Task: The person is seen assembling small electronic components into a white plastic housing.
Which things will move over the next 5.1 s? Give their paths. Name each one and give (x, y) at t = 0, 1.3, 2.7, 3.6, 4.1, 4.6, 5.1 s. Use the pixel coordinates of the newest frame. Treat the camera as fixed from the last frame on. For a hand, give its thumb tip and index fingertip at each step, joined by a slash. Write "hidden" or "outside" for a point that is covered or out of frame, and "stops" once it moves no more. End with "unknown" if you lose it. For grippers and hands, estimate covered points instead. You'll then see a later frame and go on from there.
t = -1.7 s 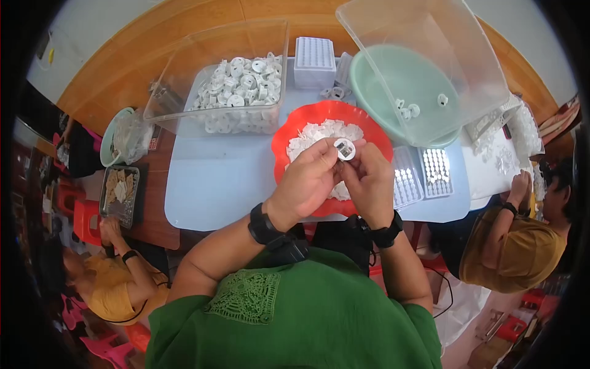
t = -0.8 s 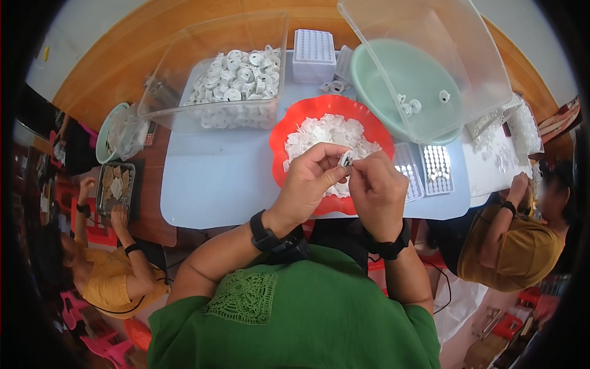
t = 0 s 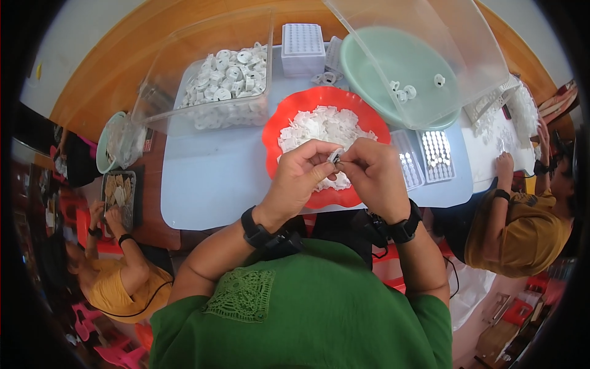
round white plastic housing: (336, 156) (336, 157) (335, 170) (333, 175) (286, 155) (284, 156) (292, 157)
left hand: (334, 166)/(340, 149) (331, 162)/(338, 150) (332, 182)/(333, 151) (334, 191)/(332, 158) (271, 156)/(287, 142) (270, 161)/(285, 143) (277, 162)/(295, 142)
right hand: (347, 165)/(351, 165) (342, 160)/(355, 161) (343, 179)/(344, 165) (345, 183)/(343, 180) (348, 158)/(339, 152) (336, 158)/(333, 155) (349, 141)/(355, 139)

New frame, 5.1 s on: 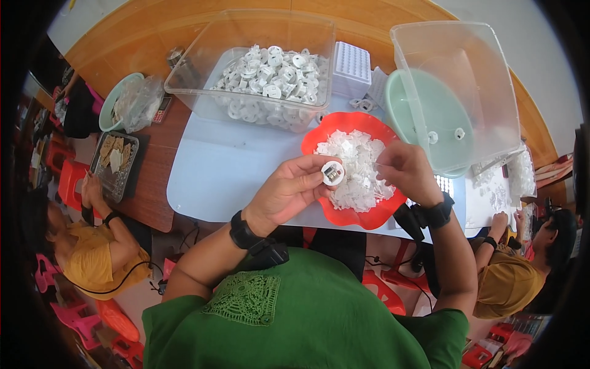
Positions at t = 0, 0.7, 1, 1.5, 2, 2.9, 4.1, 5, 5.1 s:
round white plastic housing: (332, 173) (350, 181) (356, 186) (362, 191) (361, 191) (361, 186) hidden hidden hidden
small white plastic cover: (379, 167) (383, 178) (387, 186) (365, 192) (363, 194) (363, 187) hidden hidden hidden
left hand: (319, 175)/(337, 160) (337, 180)/(353, 169) (344, 186)/(359, 174) (354, 197)/(365, 180) (355, 198)/(365, 178) (355, 191)/(365, 176) (255, 54)/(249, 43) (328, 183)/(338, 177) (328, 184)/(337, 178)
right hand: (380, 170)/(386, 170) (390, 180)/(388, 173) (395, 185)/(392, 180) (371, 196)/(374, 190) (370, 196)/(373, 191) (365, 193)/(374, 192) (425, 194)/(425, 189) (436, 216)/(437, 211) (440, 215)/(441, 210)

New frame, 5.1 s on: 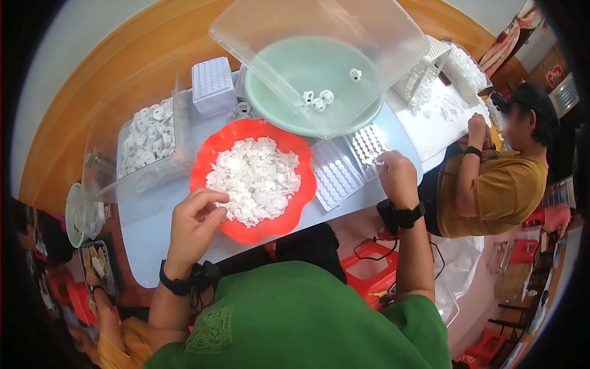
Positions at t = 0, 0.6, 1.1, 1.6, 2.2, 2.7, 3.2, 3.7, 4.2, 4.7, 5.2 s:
round white plastic housing: (309, 96) (309, 96) (309, 96) hidden hidden (269, 211) (251, 206) (255, 202) (256, 206) (272, 215) (269, 214)
left hand: (222, 212)/(228, 202) (234, 207)/(238, 196) (266, 199)/(275, 183) (246, 216)/(253, 203) (233, 216)/(243, 205) (259, 209)/(274, 190) (245, 209)/(257, 193) (233, 195)/(259, 189) (236, 206)/(257, 193) (255, 219)/(268, 200) (259, 224)/(268, 206)
right hand: (380, 167)/(379, 162) (339, 195)/(339, 187) (371, 178)/(373, 169) (321, 93)/(315, 94) (320, 65)/(325, 68) (280, 229)/(280, 221) (341, 181)/(338, 174) (383, 164)/(382, 162) (386, 162)/(388, 162) (282, 219)/(282, 216) (276, 221)/(275, 220)

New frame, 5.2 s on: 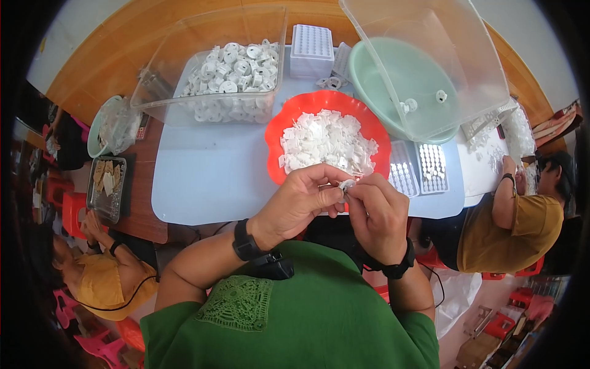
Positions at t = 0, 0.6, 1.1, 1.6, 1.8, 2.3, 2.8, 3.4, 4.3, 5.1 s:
round white plastic housing: (346, 187) (331, 181) (333, 179) (341, 181) (342, 180) (346, 191) (347, 192) (346, 191) (348, 190) (352, 188)
silver button battery: (346, 191) (331, 183) (334, 181) (342, 182) (343, 182) hidden hidden hidden hidden hidden
left hand: (340, 191)/(350, 178) (324, 184)/(334, 169) (326, 179)/(337, 165) (330, 178)/(344, 169) (331, 177)/(346, 169) (336, 191)/(347, 179) (341, 194)/(349, 183) (341, 196)/(348, 185) (341, 194)/(349, 180) (347, 194)/(354, 183)
right hand: (353, 195)/(357, 194) (419, 181)/(420, 183) (437, 174)/(438, 174) (446, 181)/(448, 179) (439, 189)/(441, 186) (357, 196)/(361, 193) (354, 201)/(359, 196) (353, 199)/(358, 196) (355, 197)/(359, 194) (358, 205)/(364, 202)

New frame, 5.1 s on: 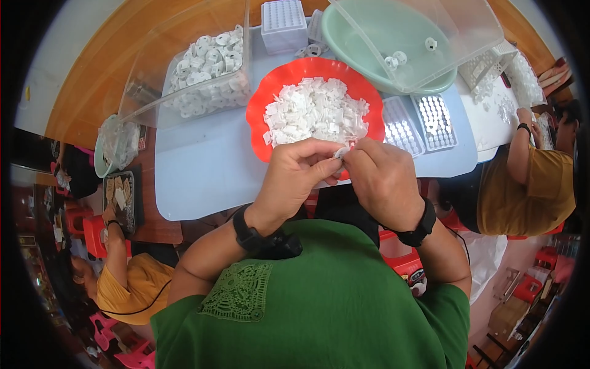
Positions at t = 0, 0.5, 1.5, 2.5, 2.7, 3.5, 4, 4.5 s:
round white plastic housing: (341, 154) (341, 161) (345, 165) (333, 157) (333, 160) (343, 167) (306, 141) (274, 130)
left hand: (336, 161)/(343, 149) (332, 161)/(341, 150) (341, 167)/(349, 155) (324, 157)/(335, 137) (325, 163)/(336, 143) (346, 188)/(347, 162) (302, 150)/(313, 131) (256, 133)/(270, 119)
right hand: (350, 172)/(356, 167) (352, 171)/(361, 167) (353, 174)/(359, 168) (342, 163)/(348, 154) (343, 165)/(344, 156) (352, 178)/(349, 169) (365, 139)/(368, 133) (356, 136)/(348, 135)

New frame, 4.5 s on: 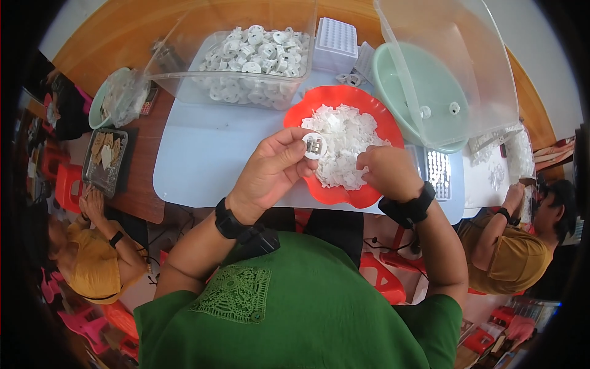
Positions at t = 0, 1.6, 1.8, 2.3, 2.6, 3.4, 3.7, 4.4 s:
round white plastic housing: (314, 146) (340, 176) (340, 177) (342, 176) (344, 175) (340, 175) (339, 177) (341, 171)
left hand: (298, 144)/(312, 133) (329, 178)/(341, 163) (331, 178)/(342, 163) (333, 178)/(345, 163) (336, 176)/(349, 162) (335, 180)/(349, 164) (335, 179)/(347, 165) (323, 161)/(343, 157)
right hand: (373, 170)/(365, 167) (359, 185)/(356, 178) (359, 185)/(357, 179) (358, 183)/(359, 176) (358, 178)/(362, 173) (349, 181)/(354, 175) (349, 182)/(352, 179) (354, 172)/(350, 168)

